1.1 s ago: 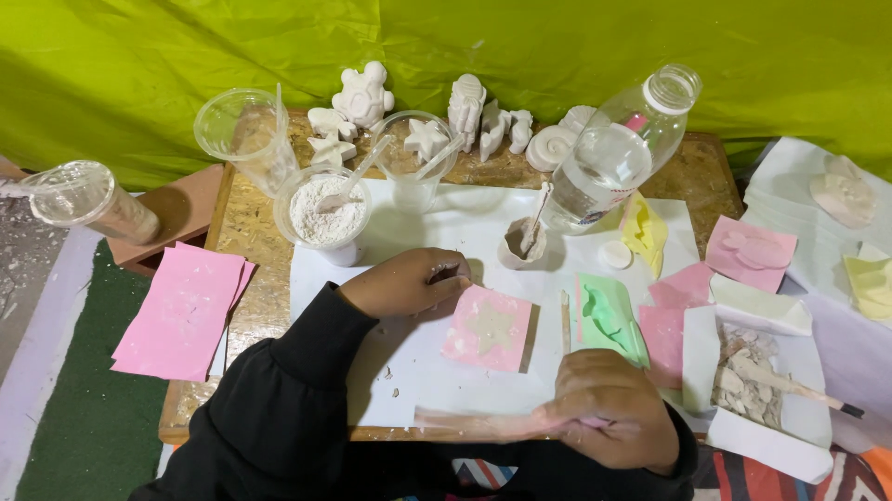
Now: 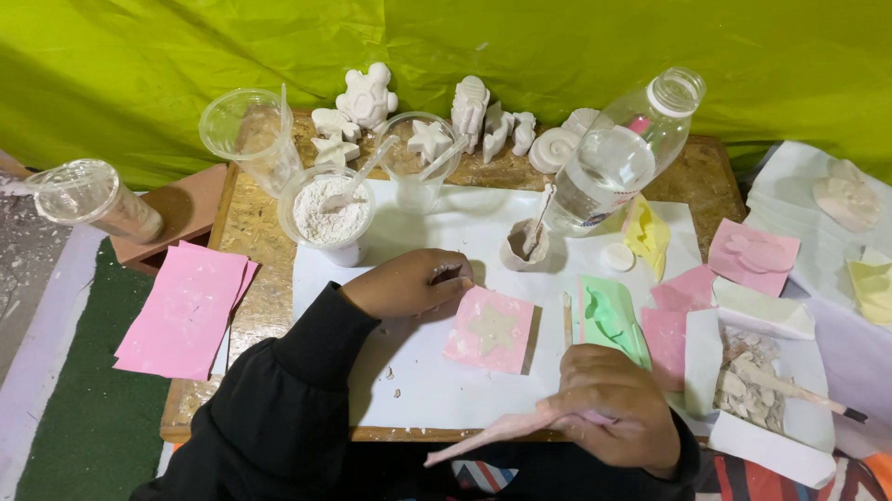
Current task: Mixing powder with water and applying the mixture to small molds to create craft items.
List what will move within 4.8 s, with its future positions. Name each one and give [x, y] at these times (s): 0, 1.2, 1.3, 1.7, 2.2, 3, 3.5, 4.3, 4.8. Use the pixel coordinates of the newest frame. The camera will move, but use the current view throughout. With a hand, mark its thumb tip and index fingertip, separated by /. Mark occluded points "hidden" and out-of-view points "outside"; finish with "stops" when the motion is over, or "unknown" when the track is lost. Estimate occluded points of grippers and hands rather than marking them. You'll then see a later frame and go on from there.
pink paper sheet: [513, 427] [525, 351] [512, 413] [511, 454] [526, 346] [518, 415] [522, 360] [512, 352] [513, 401]
right hand: [553, 422]/[542, 406] [553, 369]/[553, 356] [546, 425]/[531, 409] [569, 441]/[556, 426] [560, 356]/[560, 346] [559, 429]/[551, 411] [553, 362]/[563, 350] [549, 391]/[553, 386] [558, 391]/[559, 386]

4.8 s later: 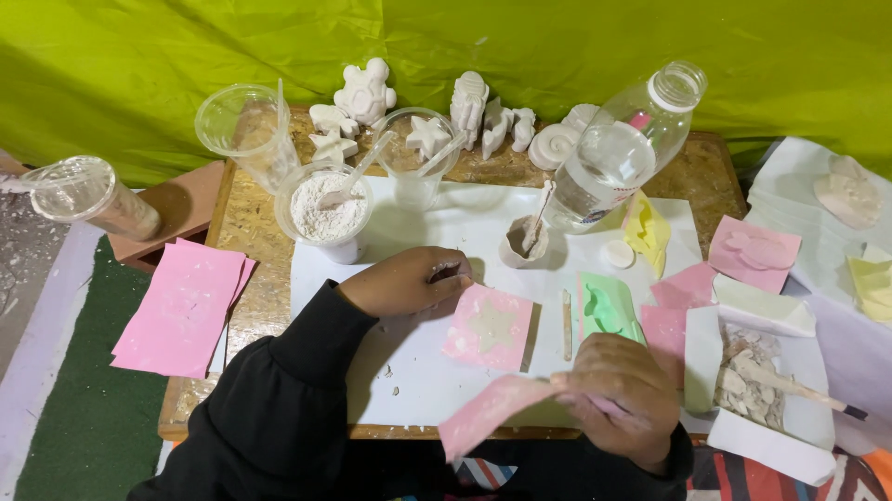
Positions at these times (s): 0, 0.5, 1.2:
pink paper sheet: [511, 398] [518, 343] [511, 386]
right hand: [556, 388]/[557, 383] [548, 376]/[555, 374] [551, 411]/[550, 399]

